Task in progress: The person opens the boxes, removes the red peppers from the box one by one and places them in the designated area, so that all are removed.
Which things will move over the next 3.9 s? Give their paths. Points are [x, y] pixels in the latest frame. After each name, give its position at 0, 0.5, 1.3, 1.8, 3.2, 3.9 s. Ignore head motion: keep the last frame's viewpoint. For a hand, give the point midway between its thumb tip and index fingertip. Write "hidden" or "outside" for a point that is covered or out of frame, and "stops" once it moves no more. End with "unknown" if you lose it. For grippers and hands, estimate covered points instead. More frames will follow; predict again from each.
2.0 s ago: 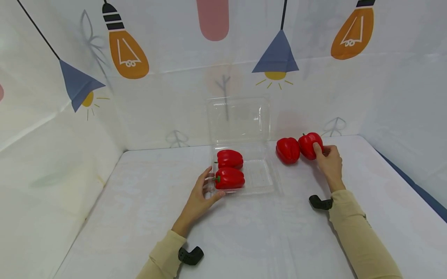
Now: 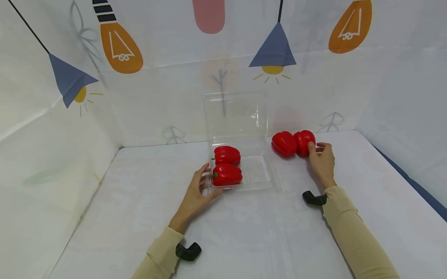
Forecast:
right hand: [320, 144] [325, 140] [296, 137] [280, 146] [248, 165] [229, 175]

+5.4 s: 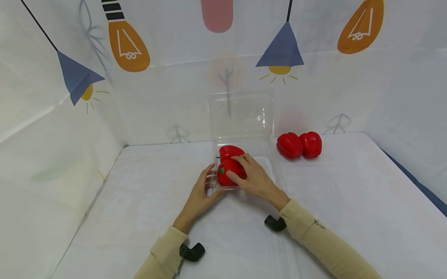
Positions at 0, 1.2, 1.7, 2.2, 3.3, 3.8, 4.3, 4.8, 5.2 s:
red bell pepper: [231, 173] [232, 171] [239, 167] [245, 167] [264, 162] [277, 159] [287, 158] [294, 157] [297, 162]
right hand: [230, 168] [235, 163] [243, 158] [249, 157] [271, 153] [284, 148] [294, 148] [302, 147] [305, 152]

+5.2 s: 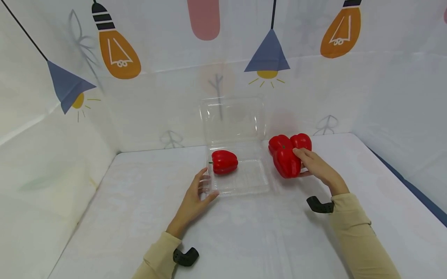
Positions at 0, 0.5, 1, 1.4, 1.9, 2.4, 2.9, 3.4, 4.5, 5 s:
right hand: [295, 152] [295, 157] [296, 157] [297, 157] [298, 157] [298, 157] [301, 156] [308, 145] [275, 152] [255, 159]

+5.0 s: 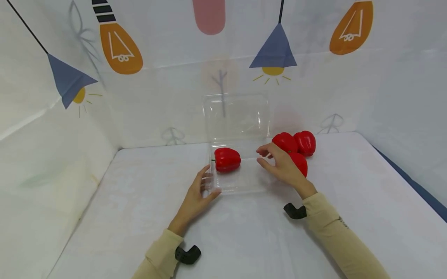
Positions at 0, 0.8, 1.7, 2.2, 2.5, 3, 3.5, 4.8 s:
red bell pepper: [227, 160] [227, 160] [226, 160] [226, 160] [226, 160] [226, 161] [228, 163] [252, 155]
right hand: [259, 158] [238, 164] [224, 162] [221, 163] [220, 163] [222, 162] [226, 163] [255, 149]

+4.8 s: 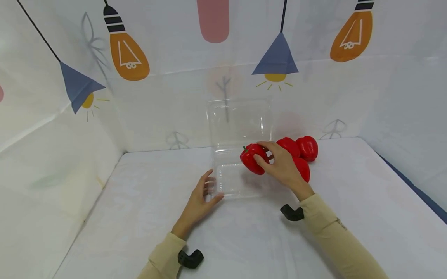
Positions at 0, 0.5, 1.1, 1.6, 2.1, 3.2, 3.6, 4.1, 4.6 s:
red bell pepper: [255, 159] [265, 156] [284, 151] [305, 150] [316, 152] [325, 162] [325, 166] [324, 167] [323, 170]
left hand: [218, 184] [218, 185] [219, 187] [220, 188] [220, 188] [221, 189] [220, 191] [210, 180] [211, 180]
right hand: [257, 152] [270, 149] [293, 142] [317, 140] [331, 141] [336, 151] [337, 154] [335, 157] [332, 159]

